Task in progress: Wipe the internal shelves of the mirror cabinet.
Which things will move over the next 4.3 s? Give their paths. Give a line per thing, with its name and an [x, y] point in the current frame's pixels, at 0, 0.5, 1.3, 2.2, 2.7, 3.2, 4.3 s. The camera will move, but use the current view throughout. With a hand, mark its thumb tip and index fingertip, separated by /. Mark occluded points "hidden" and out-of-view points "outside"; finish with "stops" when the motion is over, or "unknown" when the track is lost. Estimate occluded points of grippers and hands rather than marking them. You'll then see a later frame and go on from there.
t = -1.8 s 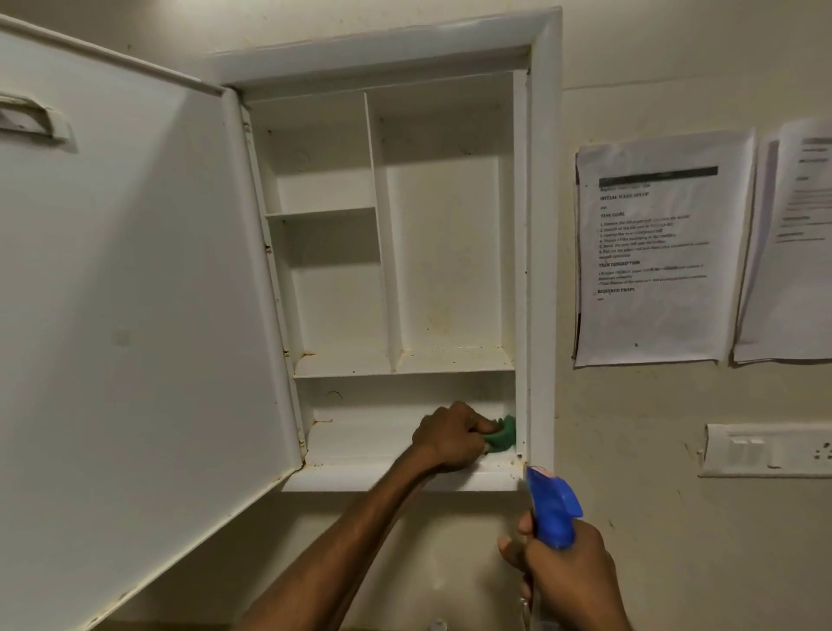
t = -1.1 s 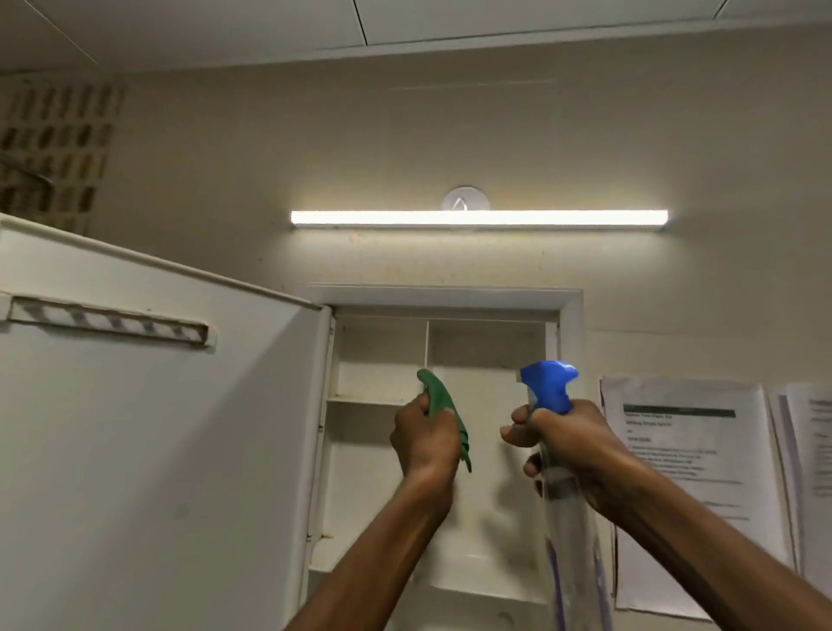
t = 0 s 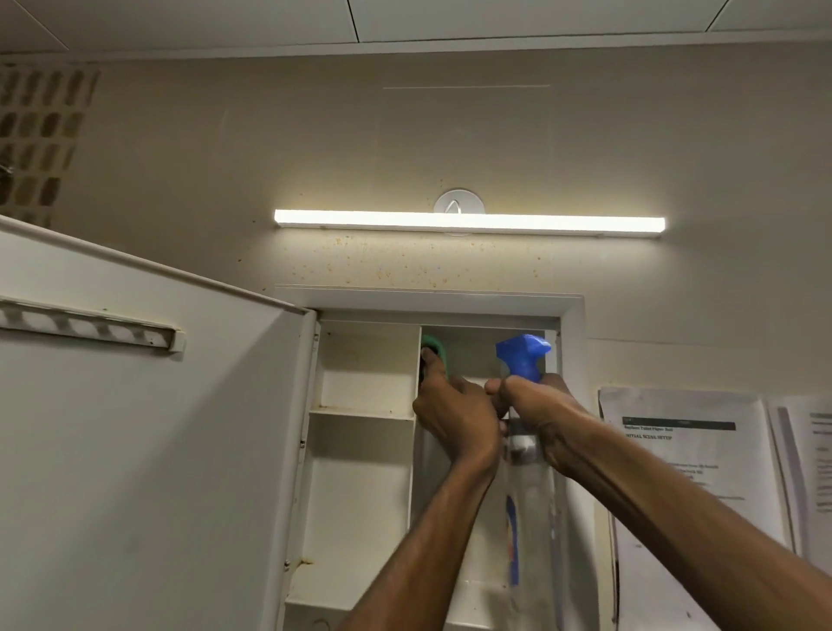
green cleaning cloth: [434, 351] hidden hidden [484, 512] [522, 589] [481, 342] [449, 360]
clear spray bottle with blue nozzle: [530, 492] hidden hidden outside outside [507, 570] [535, 584]

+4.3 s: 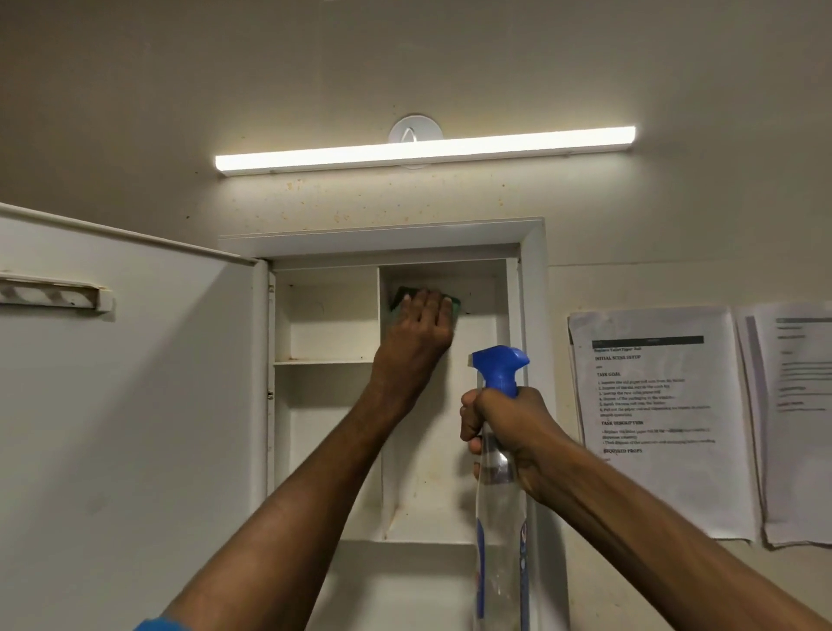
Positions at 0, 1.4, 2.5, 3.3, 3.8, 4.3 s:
green cleaning cloth: [413, 299] hidden [501, 541] [406, 417] [389, 425] [396, 493]
clear spray bottle with blue nozzle: [501, 501] outside outside outside outside outside
left hand: [428, 342]/[441, 297] [446, 486]/[434, 480] [489, 532]/[503, 517] [405, 457]/[442, 443] [403, 454]/[418, 452] [439, 502]/[443, 472]
right hand: [468, 426]/[463, 410] [543, 539]/[529, 526] outside/[552, 608] [430, 600]/[423, 581] [437, 604]/[434, 591] outside

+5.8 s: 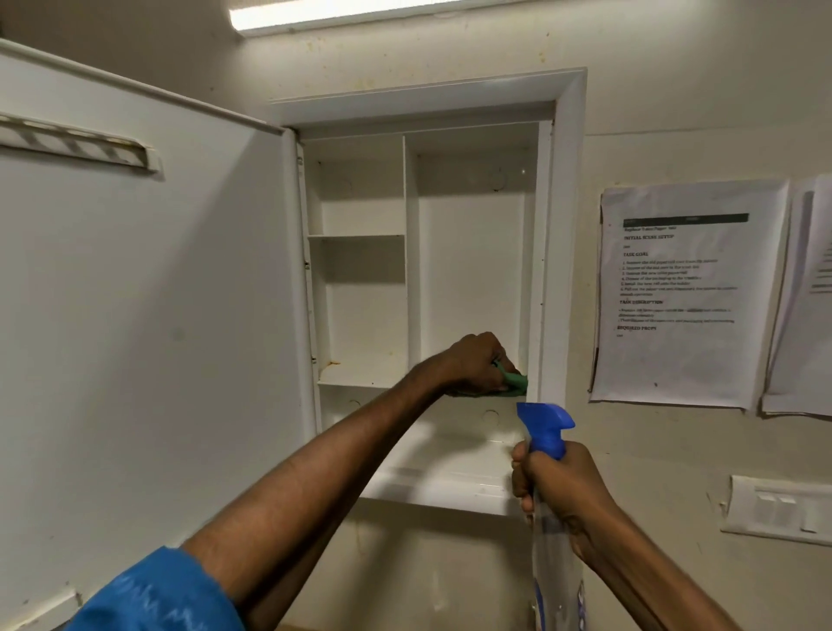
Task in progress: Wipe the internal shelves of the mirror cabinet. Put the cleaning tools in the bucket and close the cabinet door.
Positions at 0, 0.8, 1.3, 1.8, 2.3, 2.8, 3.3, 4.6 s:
green cleaning cloth: [510, 381] [452, 346] [482, 364] [514, 383] [509, 437] [438, 449] [366, 478] outside
clear spray bottle with blue nozzle: [554, 540] [475, 502] [567, 562] [601, 567] [584, 595] [557, 581] [480, 547] outside
left hand: [504, 382]/[507, 381] [425, 334]/[437, 337] [438, 373]/[447, 375] [498, 384]/[510, 369] [498, 438]/[514, 419] [439, 427]/[435, 408] [369, 503]/[360, 458] outside
right hand: [517, 464]/[512, 472] [443, 435]/[441, 430] [532, 498]/[519, 495] [563, 513]/[549, 486] [549, 534]/[534, 505] [491, 503]/[515, 490] [425, 553]/[464, 471] outside

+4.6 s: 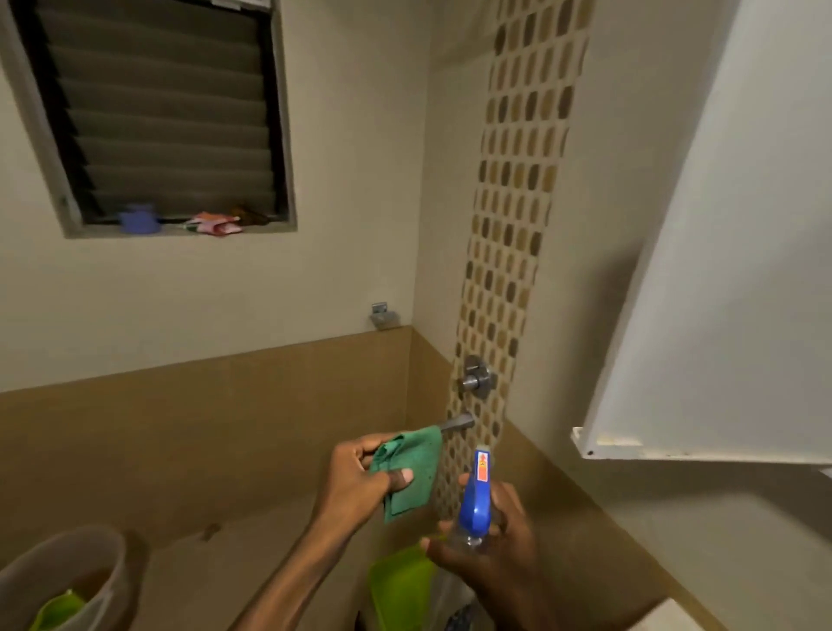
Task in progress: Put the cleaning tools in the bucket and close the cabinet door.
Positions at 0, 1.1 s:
green cleaning cloth: [410, 468] [401, 545]
clear spray bottle with blue nozzle: [462, 566] [430, 536]
left hand: [407, 481]/[412, 441] [391, 557]/[399, 532]
right hand: [428, 569]/[449, 497] [408, 524]/[429, 507]

